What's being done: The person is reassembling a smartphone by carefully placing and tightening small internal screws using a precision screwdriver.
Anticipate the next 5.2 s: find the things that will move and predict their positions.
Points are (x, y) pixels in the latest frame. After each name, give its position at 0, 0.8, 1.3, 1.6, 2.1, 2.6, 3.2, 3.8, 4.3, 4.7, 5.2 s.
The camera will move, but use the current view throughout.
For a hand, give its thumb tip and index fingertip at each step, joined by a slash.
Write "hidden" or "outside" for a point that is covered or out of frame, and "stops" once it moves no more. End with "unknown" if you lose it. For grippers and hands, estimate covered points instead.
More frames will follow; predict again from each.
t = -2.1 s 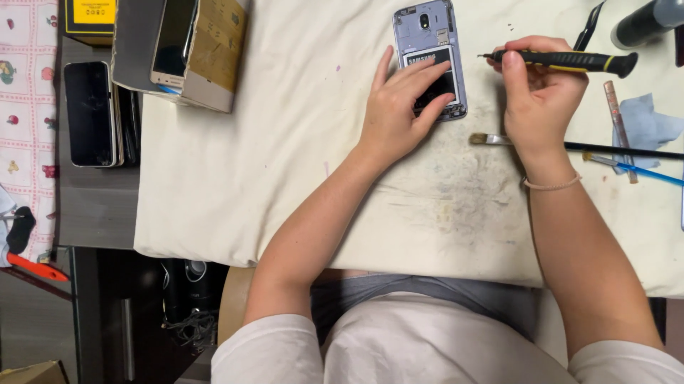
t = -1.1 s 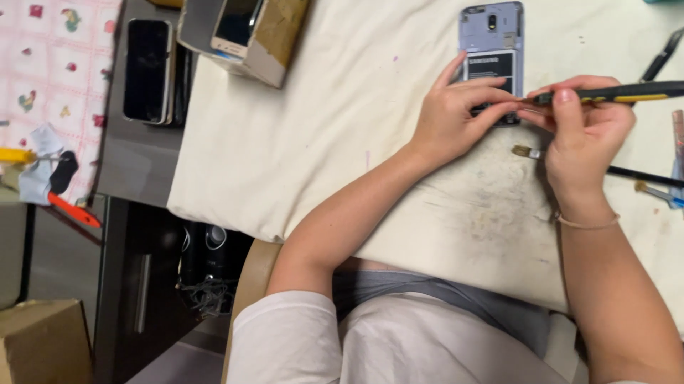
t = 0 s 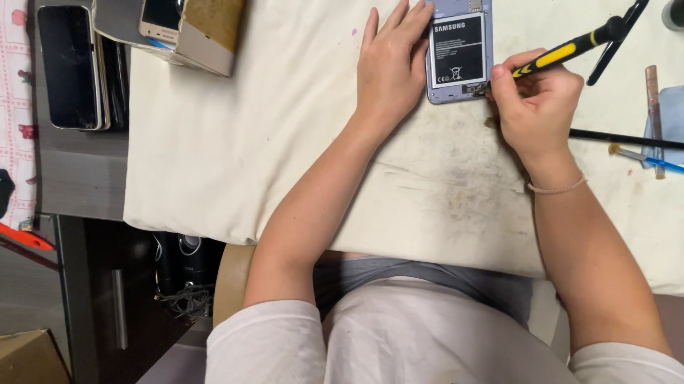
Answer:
black and yellow precision screwdriver: (559, 53) (525, 71) hidden hidden hidden hidden hidden hidden hidden (532, 26) (609, 29)
left hand: (418, 42)/(433, 3) (501, 70)/(540, 52) (516, 86)/(520, 83) (518, 90)/(523, 81) (515, 93)/(530, 80) (509, 85)/(520, 74) (510, 92)/(525, 78) (507, 91)/(523, 74) (504, 94)/(522, 77) (486, 70)/outside (469, 76)/(452, 5)
right hand: (500, 64)/(497, 76) (483, 94)/(485, 96) (480, 90)/(476, 78) (478, 97)/(483, 99) (468, 95)/(476, 73) (477, 85)/(482, 81) (475, 86)/(481, 83) (470, 88)/(479, 82) (465, 94)/(474, 84) (523, 49)/(536, 51) (586, 18)/(578, 4)

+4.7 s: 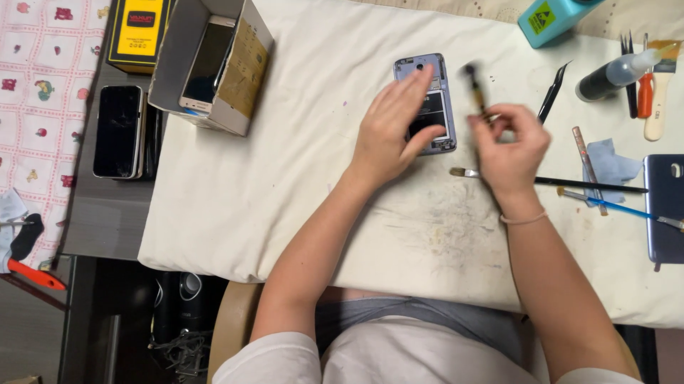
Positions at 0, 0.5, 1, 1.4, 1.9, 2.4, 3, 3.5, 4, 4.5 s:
black and yellow precision screwdriver: (479, 100) (537, 103) (538, 109) (548, 122) (534, 122) (533, 122) (530, 128) (525, 125) (517, 134) (515, 124)
left hand: (446, 130)/(437, 83) (438, 136)/(421, 86) (437, 134)/(423, 88) (448, 138)/(446, 111) (453, 143)/(458, 135) (451, 141)/(455, 134) (450, 144)/(452, 140) (448, 145)/(450, 143) (421, 113)/(418, 92) (416, 108)/(414, 94)
right hand: (475, 116)/(485, 118) (519, 95)/(512, 86) (520, 101)/(513, 90) (496, 123)/(495, 118) (485, 130)/(480, 130) (483, 131)/(481, 128) (477, 133)/(480, 131) (468, 135)/(473, 137) (467, 128)/(470, 134) (470, 127)/(471, 136)

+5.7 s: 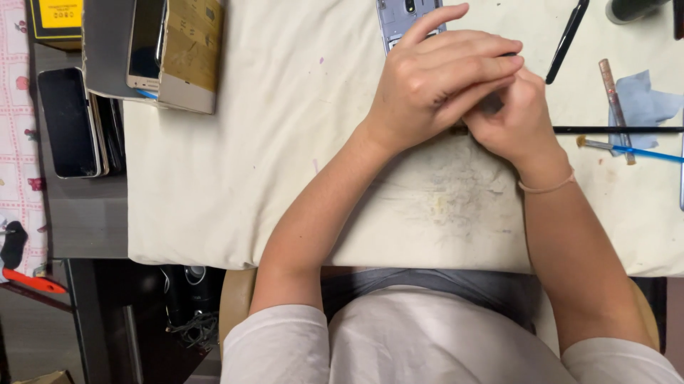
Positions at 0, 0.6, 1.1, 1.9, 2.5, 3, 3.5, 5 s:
black and yellow precision screwdriver: hidden hidden hidden hidden hidden hidden (506, 64) (582, 38)
left hand: (501, 72)/(517, 65) (506, 92)/(531, 85) (498, 78)/(506, 72) (503, 89)/(506, 83) (498, 79)/(497, 76) (499, 88)/(503, 85) (479, 72)/outside (466, 70)/(465, 30)
right hand: (470, 83)/(476, 80) (470, 89)/(479, 102) (463, 88)/(473, 81) (457, 100)/(463, 81) (456, 88)/(463, 79) (475, 89)/(480, 91) (482, 76)/(493, 69) (540, 39)/(543, 34)

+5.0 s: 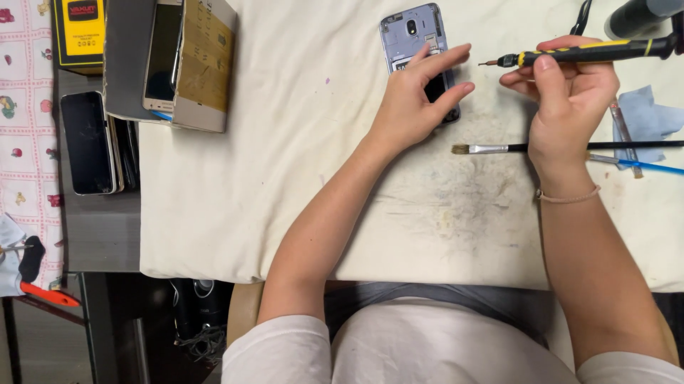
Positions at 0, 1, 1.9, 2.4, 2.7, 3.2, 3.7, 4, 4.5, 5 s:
black and yellow precision screwdriver: (586, 53) (573, 55) (567, 55) (517, 49) (517, 47) (495, 40) (485, 59) (476, 66) (462, 78) (462, 75)
Samsung smartphone body: (420, 64) (420, 64) (420, 64) (425, 72) (423, 71) (419, 69) (406, 37) stops
left hand: (471, 84)/(469, 46) (472, 90)/(479, 84) (460, 91)/(467, 47) (399, 40)/(399, 17) (402, 38)/(401, 17) (399, 35)/(402, 12) (470, 68)/(504, 56) (466, 61)/(505, 40) (451, 70)/(510, 32) (440, 79)/(510, 34)
right hand: (544, 54)/(546, 49) (532, 63)/(531, 58) (523, 57)/(534, 56) (490, 54)/(498, 51) (483, 56)/(492, 53) (464, 63)/(473, 58) (469, 77)/(470, 67) (456, 79)/(463, 42) (453, 83)/(451, 72) (450, 82)/(453, 58)

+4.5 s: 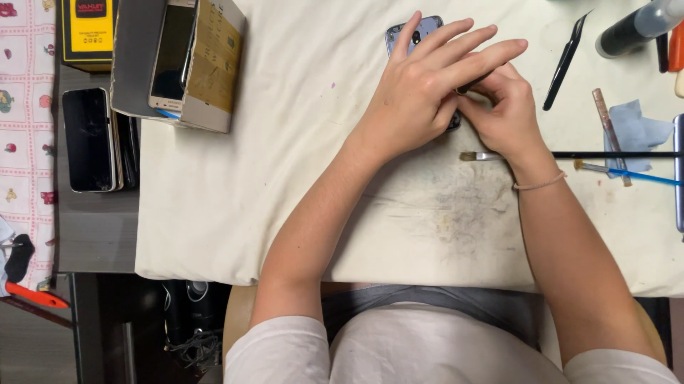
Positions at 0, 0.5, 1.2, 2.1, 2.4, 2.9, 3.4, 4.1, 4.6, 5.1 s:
black and yellow precision screwdriver: (466, 87) (467, 85) (468, 82) (465, 81) (515, 44) (516, 55) stops
Samsung smartphone body: (417, 45) (417, 45) (417, 45) (417, 45) (426, 78) (431, 69) (431, 73) (429, 76) (428, 84) (426, 93)
blue-gray phone back cover: hidden hidden hidden hidden outside outside outside (423, 83) (425, 90) (425, 94)
left hand: (456, 80)/(514, 46) (445, 88)/(514, 48) (430, 85)/(507, 49) (431, 87)/(509, 42) (430, 102)/(388, 22) (439, 98)/(398, 13) (414, 52)/(420, 30) (408, 38)/(427, 36) (413, 40)/(429, 43) (413, 42)/(428, 56)
right hand: (455, 93)/(454, 83) (452, 92)/(456, 70) (455, 95)/(460, 87) (447, 94)/(458, 86) (478, 90)/(497, 101) (683, 133)/outside outside (445, 60)/(478, 20) (442, 65)/(474, 24) (457, 64)/(466, 49)

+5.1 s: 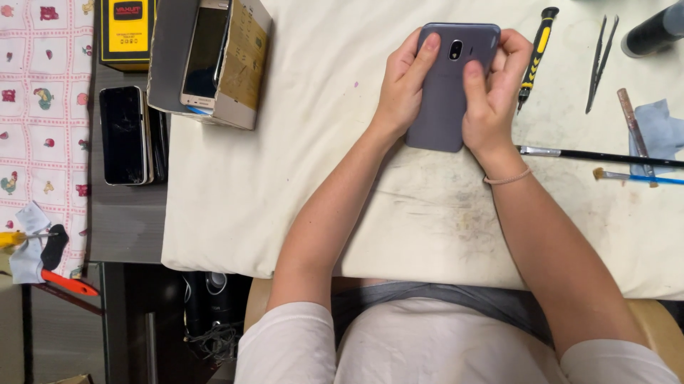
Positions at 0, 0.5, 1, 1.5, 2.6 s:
Samsung smartphone body: (451, 87) (451, 104) (451, 100) (447, 90) (445, 48)
blue-gray phone back cover: (451, 87) (453, 104) (453, 100) (447, 90) (446, 48)
left hand: (438, 37)/(452, 52) (455, 49)/(443, 76) (445, 50)/(418, 85) (429, 30)/(405, 76) (405, 19)/(387, 70)
right hand: (481, 59)/(490, 44) (505, 51)/(509, 95) (508, 56)/(508, 97) (459, 69)/(481, 106) (423, 100)/(443, 139)

